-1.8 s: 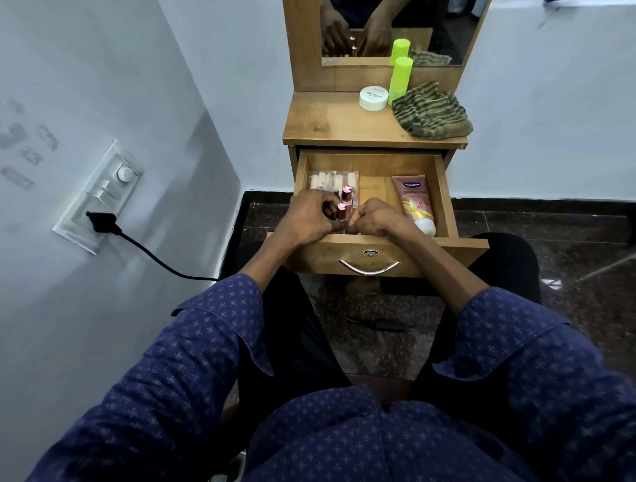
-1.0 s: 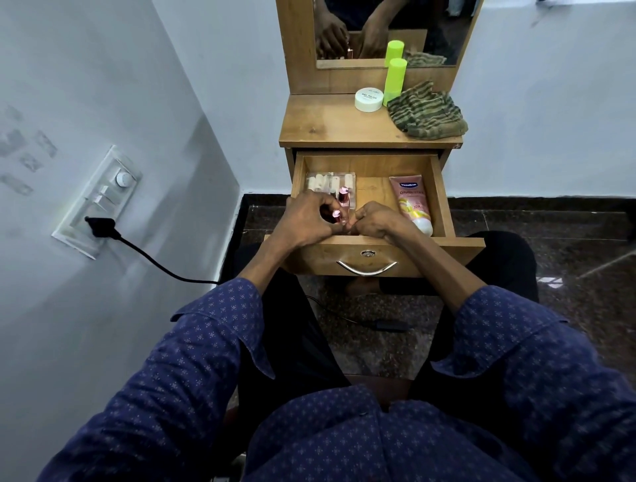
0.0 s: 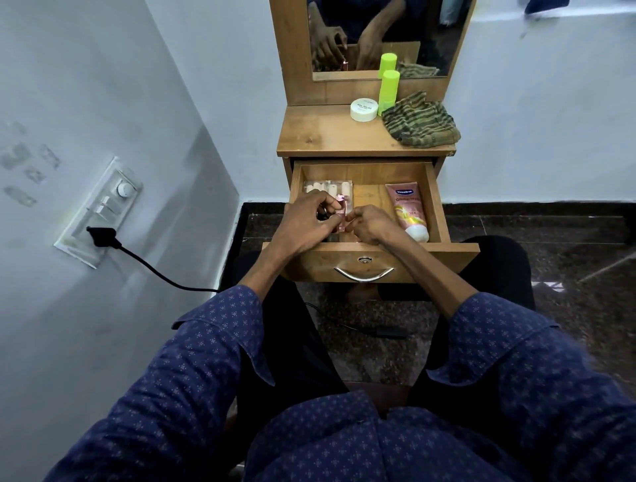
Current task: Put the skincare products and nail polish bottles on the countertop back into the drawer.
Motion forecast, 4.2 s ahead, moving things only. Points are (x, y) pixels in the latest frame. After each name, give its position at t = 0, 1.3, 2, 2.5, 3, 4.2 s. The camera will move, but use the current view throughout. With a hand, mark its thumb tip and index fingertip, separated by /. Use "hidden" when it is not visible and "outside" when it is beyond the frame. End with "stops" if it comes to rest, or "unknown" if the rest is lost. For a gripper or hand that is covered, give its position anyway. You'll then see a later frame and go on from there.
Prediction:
white round jar: (364, 109) (368, 105) (358, 119) (366, 163) (368, 187) (364, 189)
left hand: (342, 215)/(340, 210) (374, 122)/(357, 99) (367, 132)/(345, 113) (372, 175)/(355, 156) (344, 182)/(355, 183) (368, 170)/(362, 177)
right hand: (350, 226)/(343, 222) (393, 128)/(378, 118) (382, 125)/(375, 121) (372, 162)/(379, 158) (374, 187)/(378, 188) (381, 174)/(381, 167)

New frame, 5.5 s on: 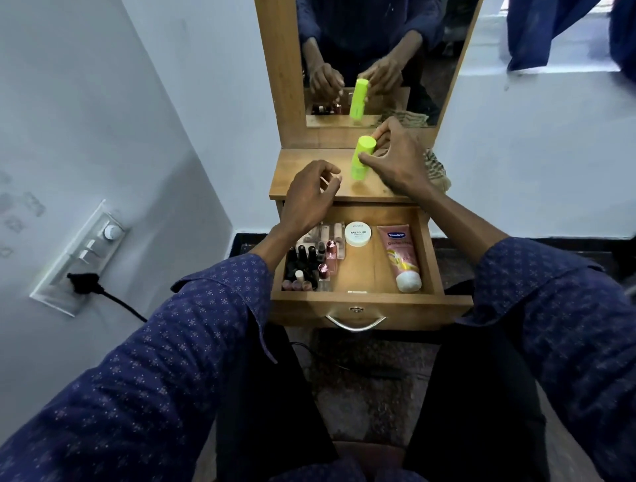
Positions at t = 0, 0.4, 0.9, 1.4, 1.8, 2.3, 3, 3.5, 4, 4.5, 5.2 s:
lime green bottle: (362, 158) (352, 244) (340, 272) (339, 273) (332, 273) (330, 272) (326, 272) (327, 271) (327, 271) (327, 271) hidden
wooden drawer with metal handle: (357, 310) (357, 310) (357, 310) (357, 310) (357, 310) (357, 310) (357, 310) (357, 310) (352, 305) (353, 258) (352, 213)
left hand: (337, 176)/(337, 175) (318, 224)/(319, 224) (328, 256)/(322, 257) (320, 284)/(321, 273) (314, 286)/(317, 276) (317, 289)/(315, 279) (330, 283)/(313, 282) (337, 286)/(321, 260) (338, 301)/(339, 220) (342, 250)/(323, 189) (342, 208)/(324, 171)
right hand: (359, 157)/(375, 142) (350, 245)/(362, 225) (339, 279)/(349, 261) (338, 278)/(349, 260) (330, 280)/(340, 262) (337, 282)/(341, 265) (337, 287)/(338, 273) (340, 275)/(344, 273) (358, 310)/(352, 277) (356, 254)/(351, 197) (357, 212)/(351, 169)

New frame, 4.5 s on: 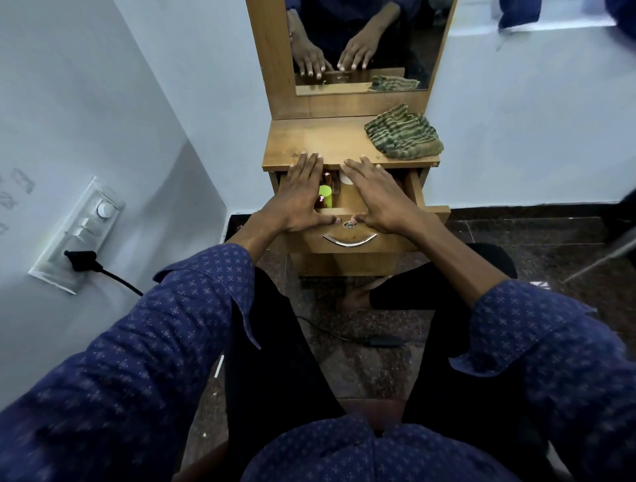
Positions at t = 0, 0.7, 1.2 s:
wooden drawer with metal handle: (350, 225) (347, 181) (329, 179)
left hand: (339, 217)/(317, 156) (337, 177)/(317, 139) (332, 169)/(313, 130)
right hand: (353, 220)/(346, 162) (352, 179)/(344, 136) (332, 177)/(328, 129)

